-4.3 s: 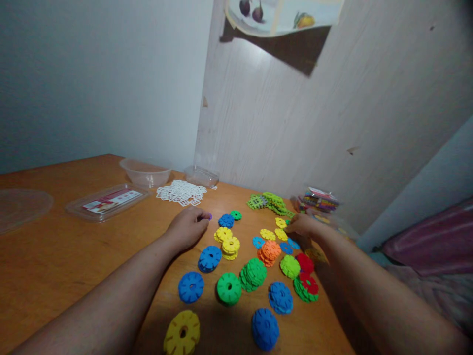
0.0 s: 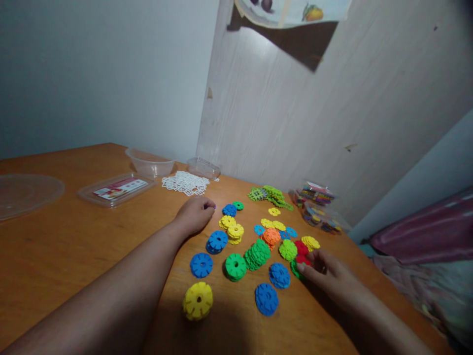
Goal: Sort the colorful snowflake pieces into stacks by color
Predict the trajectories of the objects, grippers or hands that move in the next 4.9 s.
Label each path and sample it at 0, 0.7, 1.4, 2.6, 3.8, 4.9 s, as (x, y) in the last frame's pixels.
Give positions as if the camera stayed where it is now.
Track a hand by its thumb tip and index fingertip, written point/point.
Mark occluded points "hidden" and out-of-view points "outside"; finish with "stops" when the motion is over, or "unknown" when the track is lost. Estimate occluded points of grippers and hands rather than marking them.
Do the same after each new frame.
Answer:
yellow snowflake piece: (279, 225) (279, 225) (279, 225) (279, 225) (277, 224) (314, 229)

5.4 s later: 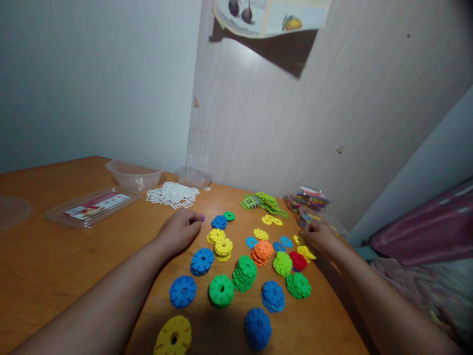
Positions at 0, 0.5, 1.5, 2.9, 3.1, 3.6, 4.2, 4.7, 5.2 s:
yellow snowflake piece: (268, 219) (268, 219) (268, 219) (302, 235) (300, 239) hidden hidden hidden hidden
yellow snowflake piece: hidden hidden hidden (266, 220) (266, 220) (265, 220) (293, 229) (299, 238) (299, 238)
right hand: (299, 234)/(305, 236) (278, 225)/(281, 223) unknown

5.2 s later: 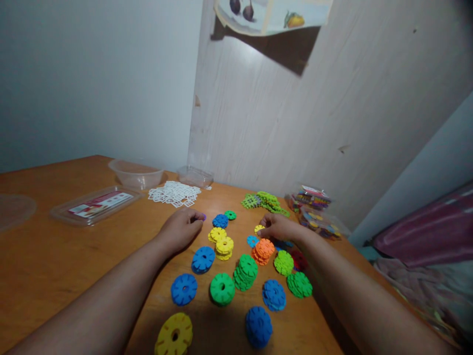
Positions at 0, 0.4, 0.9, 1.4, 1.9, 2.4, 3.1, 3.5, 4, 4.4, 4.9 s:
yellow snowflake piece: (259, 230) (287, 224) (302, 238) hidden hidden hidden hidden hidden hidden hidden hidden
yellow snowflake piece: hidden (267, 228) (267, 228) (266, 226) (303, 233) hidden hidden hidden hidden hidden hidden
light blue snowflake piece: (288, 241) (288, 241) (288, 241) (288, 241) (288, 241) (287, 240) (273, 224) (255, 231) (253, 241) (252, 239) (252, 229)
light blue snowflake piece: (253, 242) (253, 242) (253, 242) (253, 242) (253, 242) (253, 242) (253, 242) (253, 242) (253, 242) (252, 241) (252, 231)
right hand: (259, 236)/(265, 231) (288, 221)/(293, 225) (301, 230)/(309, 233) (266, 233)/(272, 229) (303, 227)/(309, 231) (292, 244)/(291, 239) (273, 227)/(275, 228) (253, 233)/(256, 236) (254, 243)/(258, 240) (251, 243)/(258, 237) (250, 239)/(254, 230)

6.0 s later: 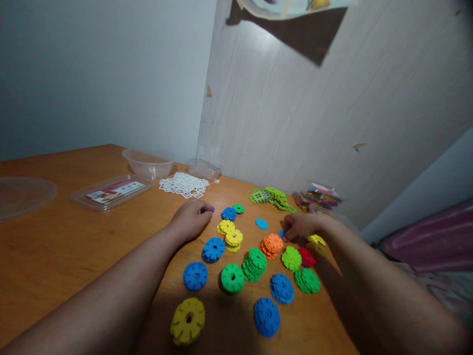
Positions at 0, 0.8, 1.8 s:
blue snowflake piece: (283, 235) (262, 224) (262, 224)
right hand: (288, 243)/(291, 237) (271, 223)/(274, 223) (316, 270)/(306, 258)

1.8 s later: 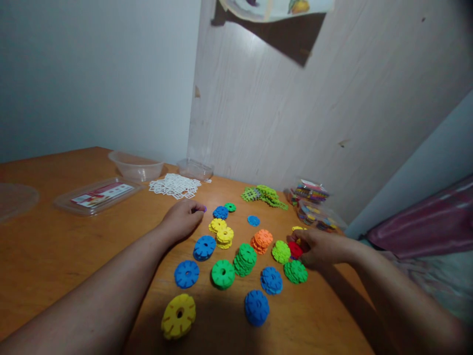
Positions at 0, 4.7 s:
right hand: (305, 262)/(296, 252) (299, 294)/(304, 304)

